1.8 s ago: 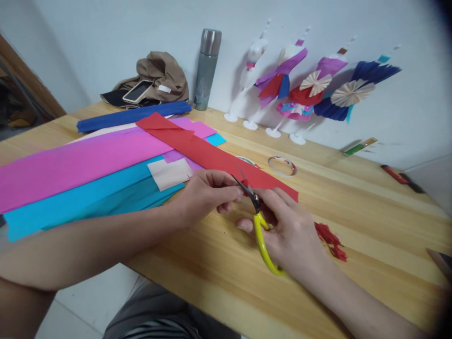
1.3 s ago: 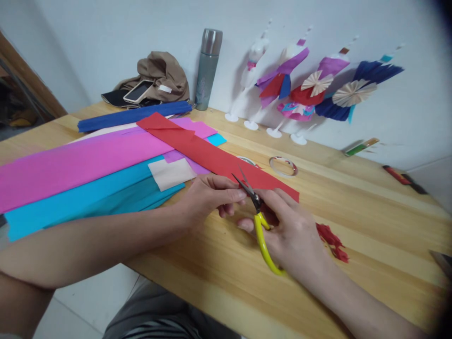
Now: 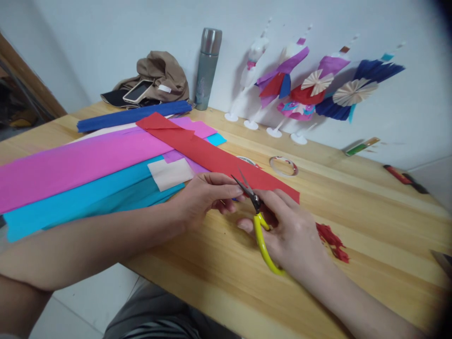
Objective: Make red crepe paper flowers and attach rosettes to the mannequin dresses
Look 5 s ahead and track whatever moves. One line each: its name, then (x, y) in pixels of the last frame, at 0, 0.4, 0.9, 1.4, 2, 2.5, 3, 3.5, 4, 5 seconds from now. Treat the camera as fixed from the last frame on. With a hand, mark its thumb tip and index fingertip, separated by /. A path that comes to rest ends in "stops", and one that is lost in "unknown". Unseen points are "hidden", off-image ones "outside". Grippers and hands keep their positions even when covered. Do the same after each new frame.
scissors with yellow and red handles: (261, 218) (259, 217) (260, 217) (260, 217) (260, 217) (279, 209) (249, 222) (213, 244) (193, 244) (193, 244)
small red paper flower: (245, 190) (244, 190) (245, 190) (244, 191) (245, 190) (242, 184) (244, 178) (233, 162) (235, 171) (226, 155)
left hand: (246, 191)/(247, 193) (248, 192)/(245, 195) (246, 192)/(245, 195) (247, 192)/(246, 195) (246, 192)/(245, 194) (245, 181)/(242, 187) (244, 170)/(245, 179) (233, 158)/(233, 165) (235, 168)/(234, 173) (224, 153)/(224, 158)
right hand: (238, 214)/(246, 197) (236, 214)/(243, 196) (238, 213)/(245, 195) (238, 213)/(245, 194) (241, 210)/(246, 197) (254, 204)/(257, 191) (240, 220)/(236, 199) (219, 259)/(211, 216) (235, 193)/(231, 195) (196, 206)/(195, 219)

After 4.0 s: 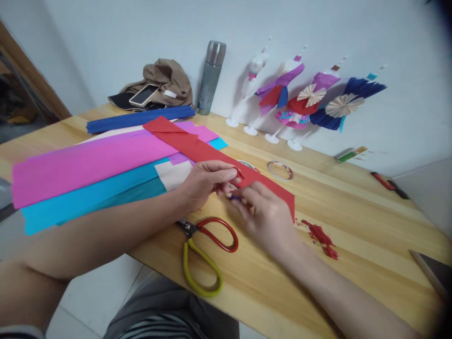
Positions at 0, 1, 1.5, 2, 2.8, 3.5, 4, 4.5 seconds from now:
small red paper flower: (239, 174) (230, 160) (245, 180) (242, 187) (244, 189) stops
left hand: (239, 171)/(237, 176) (229, 158)/(229, 162) (246, 177)/(245, 183) (244, 185)/(239, 193) (246, 187)/(239, 195) (250, 190)/(243, 199) (248, 197)/(244, 202) (247, 195)/(243, 203)
right hand: (237, 194)/(233, 196) (200, 206)/(200, 218) (292, 229)/(311, 242) (250, 194)/(238, 186) (249, 196)/(242, 190) (248, 190)/(246, 190) (250, 186)/(249, 193) (247, 189)/(246, 191)

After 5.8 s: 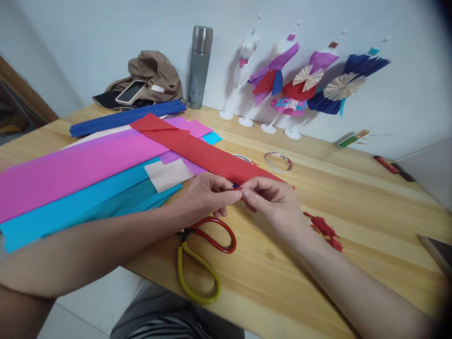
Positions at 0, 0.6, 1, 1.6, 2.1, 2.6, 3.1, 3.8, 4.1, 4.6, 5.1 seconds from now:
left hand: (239, 194)/(232, 204) (239, 193)/(233, 202) (237, 193)/(231, 203) (237, 193)/(231, 203) (237, 195)/(230, 204) (237, 195)/(232, 206) (239, 195)/(236, 202) (236, 196)/(236, 198) (234, 194)/(238, 192) (237, 190)/(239, 195) (235, 190)/(234, 199)
right hand: (235, 191)/(242, 197) (243, 188)/(243, 193) (237, 192)/(241, 195) (234, 196)/(241, 196) (236, 194)/(243, 197) (240, 193)/(243, 199) (240, 194)/(245, 198) (240, 190)/(241, 196) (238, 191)/(241, 194) (239, 189)/(242, 193) (246, 188)/(240, 194)

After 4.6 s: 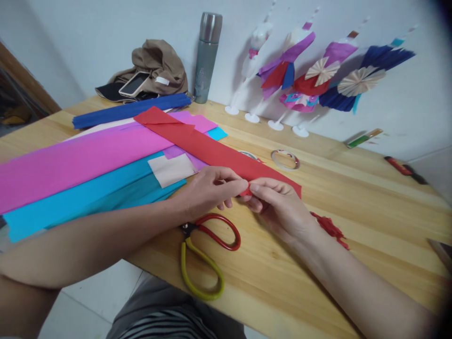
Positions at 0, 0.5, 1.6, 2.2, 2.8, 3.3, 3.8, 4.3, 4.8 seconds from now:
small red paper flower: (246, 189) (243, 187) (242, 191) (243, 190) (243, 189) (239, 188) (236, 186) (228, 169) (222, 162)
left hand: (244, 187)/(245, 192) (241, 187)/(240, 195) (242, 196)/(237, 203) (243, 193)/(239, 200) (243, 178)/(233, 195) (239, 193)/(232, 198) (239, 188)/(229, 192) (233, 168)/(224, 175) (225, 159)/(217, 168)
right hand: (247, 186)/(249, 190) (254, 185)/(247, 191) (242, 190)/(245, 193) (244, 188)/(247, 193) (243, 187)/(248, 193) (238, 189)/(242, 196) (238, 187)/(240, 194) (242, 186)/(241, 195) (251, 185)/(243, 174)

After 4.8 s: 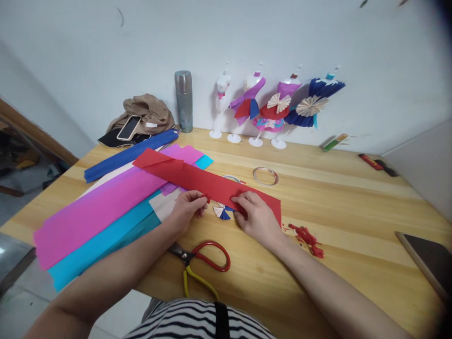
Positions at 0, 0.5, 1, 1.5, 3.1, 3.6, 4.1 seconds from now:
long red crepe paper strip: (206, 182) (198, 178) (196, 173) (195, 169) (165, 169) (153, 184) (153, 184)
small red paper flower: (208, 200) (207, 201) hidden hidden hidden hidden (211, 179)
thin white tape roll: (232, 179) hidden hidden hidden hidden (216, 193) (220, 191)
left hand: (210, 198)/(205, 204) (210, 200)/(205, 204) (187, 168)/(186, 166) (191, 169)/(186, 171) (118, 176)/(115, 178) (167, 191)/(166, 191) (212, 176)/(209, 179)
right hand: (237, 210)/(230, 201) (246, 203)/(236, 200) (243, 200)/(231, 197) (228, 197)/(223, 175) unknown

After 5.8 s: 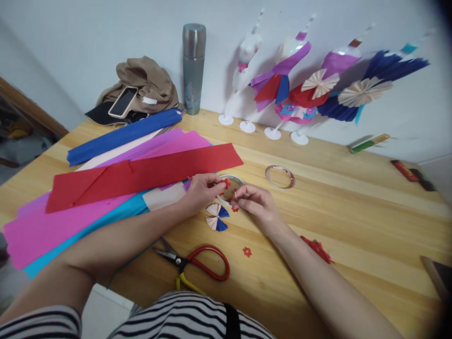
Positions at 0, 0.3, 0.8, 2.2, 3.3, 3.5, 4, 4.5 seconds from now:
small red paper flower: (226, 184) (227, 183) (236, 191) (233, 173) (234, 175) (233, 176) (236, 174) (228, 161)
thin white tape roll: (230, 188) (230, 185) (229, 184) (237, 188) (237, 186) (237, 184) (246, 181) (240, 167)
left hand: (227, 184)/(224, 191) (229, 185)/(226, 190) (239, 195)/(235, 197) (229, 173)/(230, 174) (233, 177)/(232, 181) (236, 179)/(231, 181) (235, 175)/(232, 178) (225, 162)/(229, 165)
right hand: (234, 200)/(236, 199) (245, 190)/(241, 191) unknown

